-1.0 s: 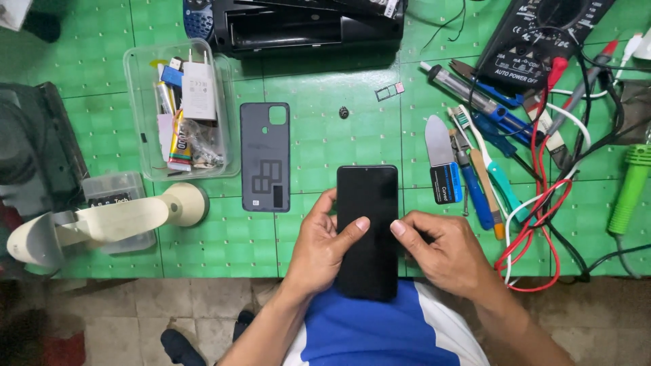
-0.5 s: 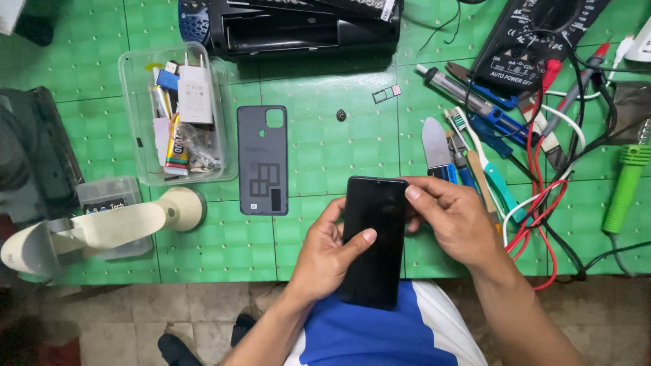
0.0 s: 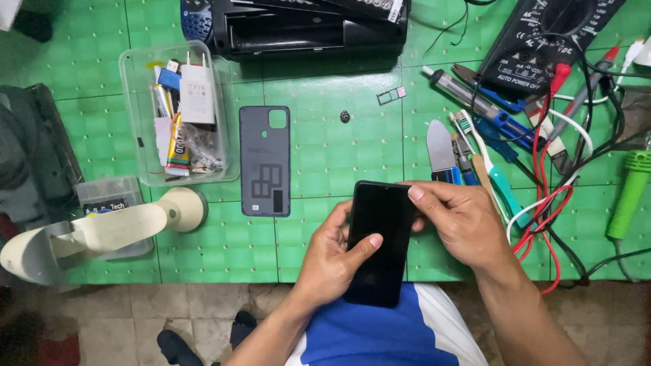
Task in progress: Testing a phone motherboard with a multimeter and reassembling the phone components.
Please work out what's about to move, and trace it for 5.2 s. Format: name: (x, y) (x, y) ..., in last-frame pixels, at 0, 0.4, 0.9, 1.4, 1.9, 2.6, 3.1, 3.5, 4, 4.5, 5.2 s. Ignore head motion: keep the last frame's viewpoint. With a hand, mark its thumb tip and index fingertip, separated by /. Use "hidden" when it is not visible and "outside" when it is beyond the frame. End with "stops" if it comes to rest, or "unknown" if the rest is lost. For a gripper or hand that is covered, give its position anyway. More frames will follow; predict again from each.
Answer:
black smartphone: (378, 244) (379, 244) (383, 255) (381, 258) (384, 256) (371, 237) (372, 237) (366, 232) (364, 229) (364, 220) (357, 212)
left hand: (379, 237)/(372, 202) (380, 234)/(374, 202) (385, 244)/(381, 209) (382, 246)/(381, 210) (386, 244)/(384, 212) (369, 218)/(368, 190) (370, 220)/(369, 192) (364, 216)/(363, 184) (359, 214)/(353, 185) (363, 207)/(358, 178) (350, 196)/(344, 171)
right hand: (413, 191)/(402, 188) (412, 187)/(398, 186) (394, 190)/(385, 195) (388, 193)/(384, 200) (390, 190)/(385, 194) (406, 174)/(398, 184) (404, 173)/(396, 182) (391, 167)/(392, 188) (389, 164)/(382, 173) (360, 158)/(357, 159) (372, 145)/(373, 127)

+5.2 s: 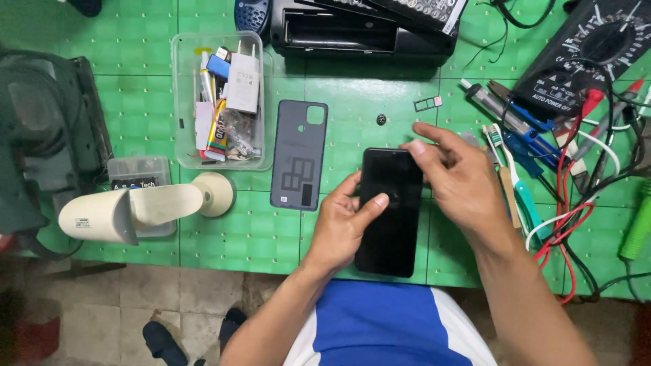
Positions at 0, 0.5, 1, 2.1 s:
black smartphone: (389, 211) (381, 195) (381, 196) (386, 202)
left hand: (381, 195)/(376, 171) (374, 180)/(367, 158) (373, 182)/(365, 160) (380, 188)/(373, 166)
right hand: (414, 148)/(413, 131) (412, 208)/(403, 209) (411, 205)/(403, 209) (418, 182)/(411, 180)

